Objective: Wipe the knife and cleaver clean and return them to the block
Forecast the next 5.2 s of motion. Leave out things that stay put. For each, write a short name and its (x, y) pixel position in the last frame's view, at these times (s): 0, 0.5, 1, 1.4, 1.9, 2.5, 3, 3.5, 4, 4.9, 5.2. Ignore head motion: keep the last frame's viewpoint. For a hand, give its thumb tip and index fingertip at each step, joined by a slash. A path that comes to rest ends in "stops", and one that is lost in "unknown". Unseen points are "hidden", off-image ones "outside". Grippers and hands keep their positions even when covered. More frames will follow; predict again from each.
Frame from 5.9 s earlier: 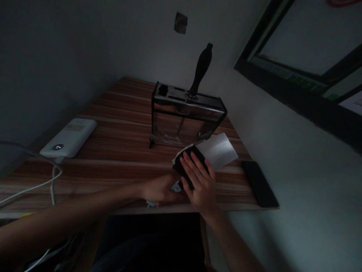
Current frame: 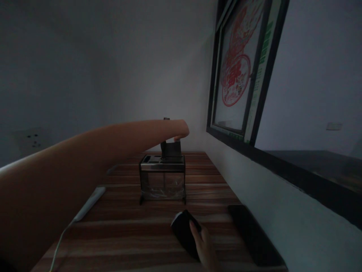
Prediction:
steel cleaver with patterned handle: (172, 149) (174, 154) (176, 160) (176, 165) stops
black cloth with white edge: (186, 231) (185, 230) (185, 230) (185, 231) (186, 231) (186, 230) (187, 231) (202, 207) (205, 230) (198, 229) (201, 227)
right hand: (190, 224)/(189, 224) (188, 229)/(188, 226) (188, 231)/(188, 226) (189, 229)/(188, 225) (191, 231)/(189, 226) (189, 230)/(190, 226) (189, 225)/(192, 225) (202, 210)/(202, 202) (207, 244)/(203, 240) (199, 233)/(191, 218) (190, 184)/(190, 174)

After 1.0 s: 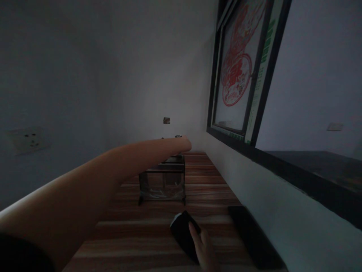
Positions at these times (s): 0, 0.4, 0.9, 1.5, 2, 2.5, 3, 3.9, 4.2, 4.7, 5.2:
black cloth with white edge: (184, 232) (184, 232) (185, 232) (185, 232) (186, 233) (202, 209) (204, 232) (198, 231) (201, 229) stops
right hand: (187, 232)/(187, 227) (188, 231)/(188, 227) (190, 232)/(189, 228) (189, 231)/(190, 227) (188, 227)/(191, 227) (202, 211)/(201, 203) (206, 246)/(203, 242) (199, 235)/(191, 219) (190, 185)/(190, 174) (182, 177)/(181, 162) (182, 175)/(182, 161)

